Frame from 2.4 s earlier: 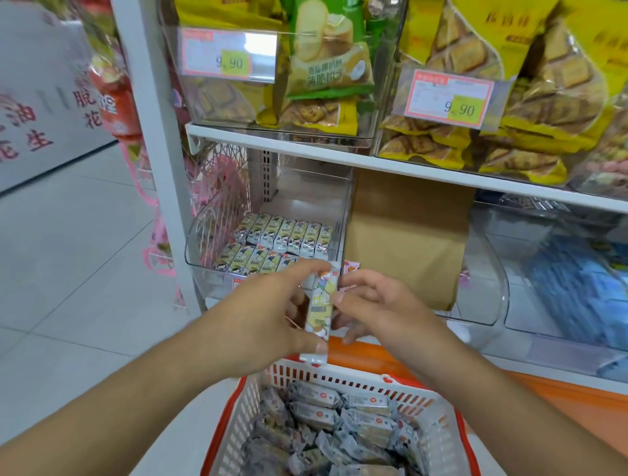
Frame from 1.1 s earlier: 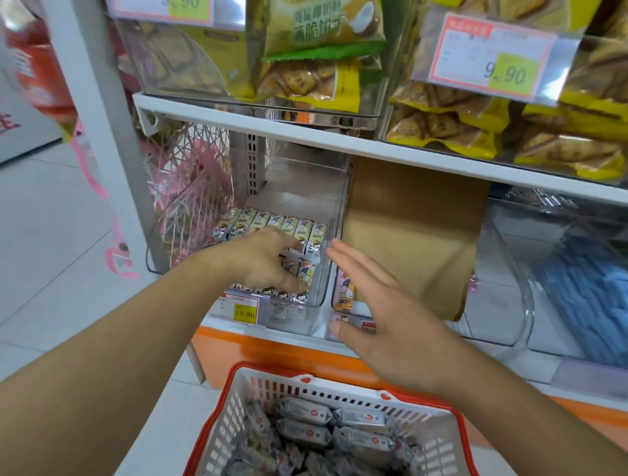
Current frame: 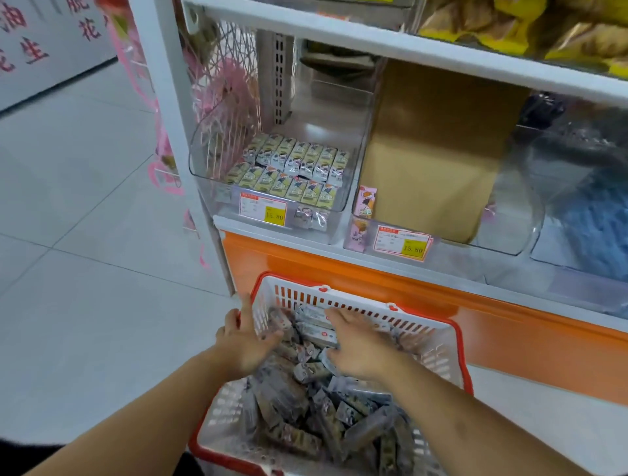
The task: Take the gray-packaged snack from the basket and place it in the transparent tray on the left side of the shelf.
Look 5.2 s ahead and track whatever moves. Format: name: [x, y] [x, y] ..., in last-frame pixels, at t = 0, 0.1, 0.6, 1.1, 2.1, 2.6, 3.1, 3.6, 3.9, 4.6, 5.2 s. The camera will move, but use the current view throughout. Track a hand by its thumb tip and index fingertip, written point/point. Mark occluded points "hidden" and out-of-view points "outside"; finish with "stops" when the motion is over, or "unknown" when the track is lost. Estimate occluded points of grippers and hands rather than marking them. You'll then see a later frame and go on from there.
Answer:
gray and yellow snack bar: hidden hidden [316, 341] [332, 293] [260, 135] [250, 139] stops
gray and yellow snack bar: hidden hidden hidden hidden hidden hidden hidden [374, 402] [360, 388] [370, 323] [372, 240]
left hand: [283, 325]/[244, 290] [287, 326]/[244, 291] [284, 318]/[242, 290] [341, 299]/[323, 307] [227, 210]/[215, 150] [229, 222]/[220, 153] [236, 214]/[239, 157] [285, 332]/[275, 289] [280, 363]/[266, 308] [363, 350]/[360, 308] [363, 260]/[359, 276]
right hand: [328, 347]/[328, 303] [321, 340]/[328, 301] [332, 346]/[321, 331] [358, 287]/[329, 237] [246, 142]/[272, 99] [241, 142]/[255, 116] [247, 133]/[265, 98] [344, 326]/[343, 303] [376, 401]/[371, 367] [382, 297]/[385, 304] [355, 277]/[369, 214]

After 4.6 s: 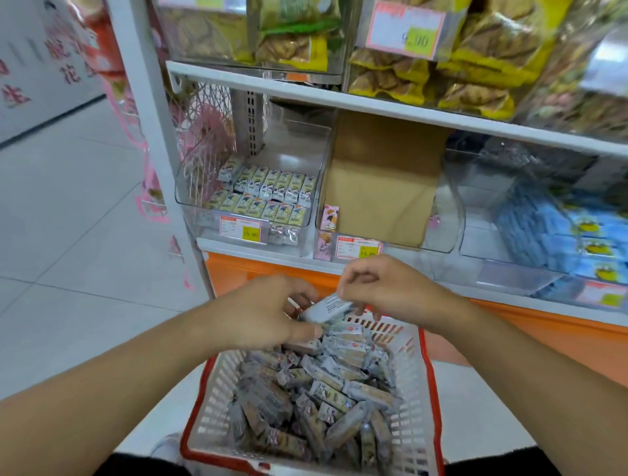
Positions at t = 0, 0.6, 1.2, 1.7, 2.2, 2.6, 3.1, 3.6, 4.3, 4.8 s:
gray and yellow snack bar: [326, 309] [320, 245] [259, 184] [244, 175] stops
gray and yellow snack bar: hidden hidden hidden hidden hidden hidden hidden [339, 356] [297, 293] [296, 272]
left hand: [324, 334]/[322, 303] [318, 261]/[317, 274] [228, 209]/[223, 179] [217, 215]/[215, 188] [223, 215]/[221, 187] [274, 255]/[275, 232] [262, 364]/[240, 319] [274, 358]/[247, 317] [295, 277]/[300, 280] [294, 256]/[293, 250]
right hand: [338, 291]/[341, 298] [313, 275]/[321, 226] [248, 199]/[269, 161] [235, 178]/[256, 146] [241, 170]/[253, 153] [289, 223]/[284, 215] [346, 364]/[342, 337] [341, 364]/[337, 342] [320, 309]/[293, 294] [287, 299]/[289, 227]

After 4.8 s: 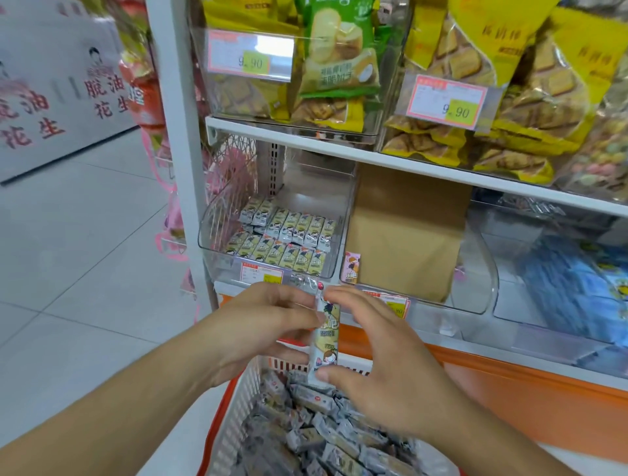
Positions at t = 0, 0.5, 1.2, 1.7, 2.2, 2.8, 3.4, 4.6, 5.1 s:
gray and yellow snack bar: [326, 336] [277, 213] stops
gray and yellow snack bar: hidden hidden hidden hidden hidden [354, 412] [330, 410] [290, 218] [289, 217]
left hand: [325, 319]/[321, 310] [245, 280]/[238, 232] [249, 280]/[241, 232] [286, 307]/[285, 268] [281, 421]/[253, 364] [289, 428]/[265, 372] [346, 394]/[328, 386] [254, 280]/[244, 233] [256, 281]/[248, 235]
right hand: [317, 369]/[322, 288] [263, 227]/[282, 191] [269, 223]/[278, 195] [290, 246]/[292, 216] [362, 406]/[363, 373] [364, 431]/[363, 407] [360, 387]/[332, 372] [278, 224]/[293, 188] [276, 222]/[292, 189]

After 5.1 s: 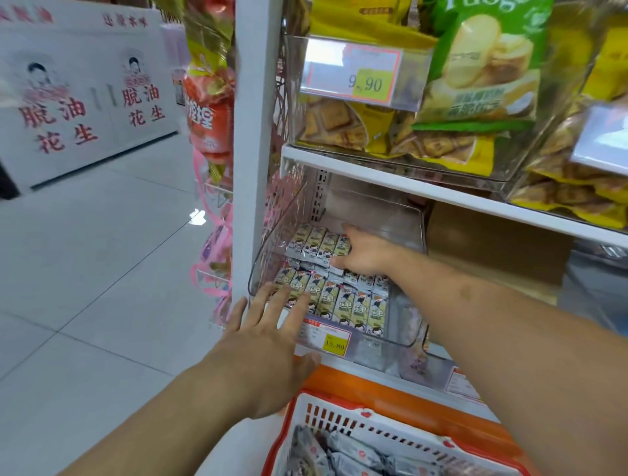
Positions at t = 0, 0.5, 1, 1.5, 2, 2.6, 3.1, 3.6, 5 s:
gray and yellow snack bar: hidden hidden outside outside outside [424, 430] [363, 258] [354, 256] [359, 258]
left hand: [320, 347]/[308, 284] [400, 475]/[369, 385] outside/[291, 446] outside/[292, 462] [454, 460]/[445, 475] [422, 381]/[420, 392] [320, 345]/[291, 278] [327, 347]/[293, 282] outside/[289, 437]
right hand: [329, 259]/[345, 220] [420, 366]/[401, 326] outside outside outside outside/[416, 357] [351, 270]/[365, 222] [343, 268]/[351, 213] outside

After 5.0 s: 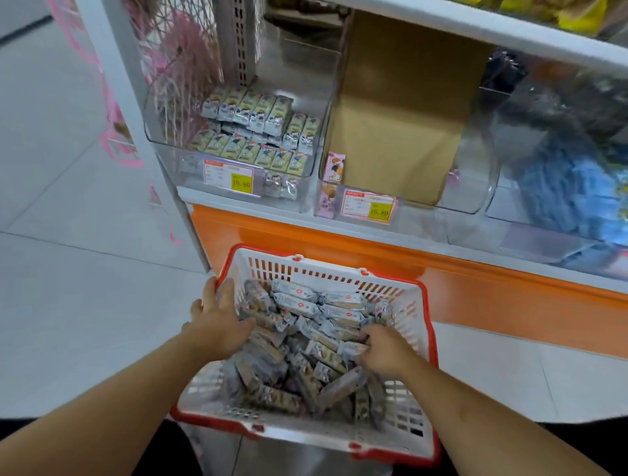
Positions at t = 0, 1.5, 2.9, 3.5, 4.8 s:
gray and yellow snack bar: [354, 350] [332, 225] [294, 126] stops
gray and yellow snack bar: [296, 305] [296, 305] [296, 305] [296, 305] [272, 292]
left hand: [253, 315]/[228, 279] [324, 275]/[325, 183] [293, 134]/[302, 91] [280, 140]/[282, 127] [237, 296]/[212, 271]
right hand: [360, 359]/[358, 346] [336, 191]/[339, 204] [312, 212]/[311, 133] [323, 215]/[310, 161] [285, 297]/[262, 262]

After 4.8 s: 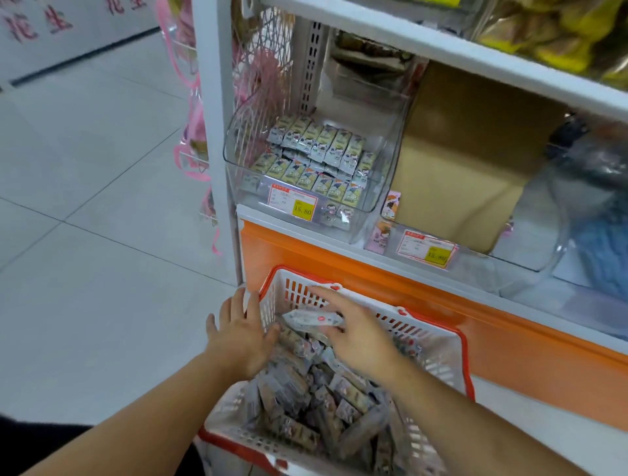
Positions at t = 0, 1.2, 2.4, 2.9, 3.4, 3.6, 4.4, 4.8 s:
gray and yellow snack bar: [314, 320] [392, 242] [367, 159] stops
gray and yellow snack bar: hidden hidden hidden hidden hidden hidden [326, 331] [322, 284]
left hand: [277, 318]/[254, 289] [384, 292]/[384, 205] [366, 173]/[372, 129] [370, 167]/[366, 140] [281, 335]/[266, 292] [273, 343]/[255, 295] [317, 308]/[301, 307] [342, 277]/[328, 293]
right hand: [325, 327]/[308, 289] [396, 231]/[401, 229] [377, 240]/[391, 166] [382, 243]/[393, 169] [336, 340]/[333, 300] [310, 359]/[311, 330] [342, 335]/[328, 324] [328, 300]/[338, 240]

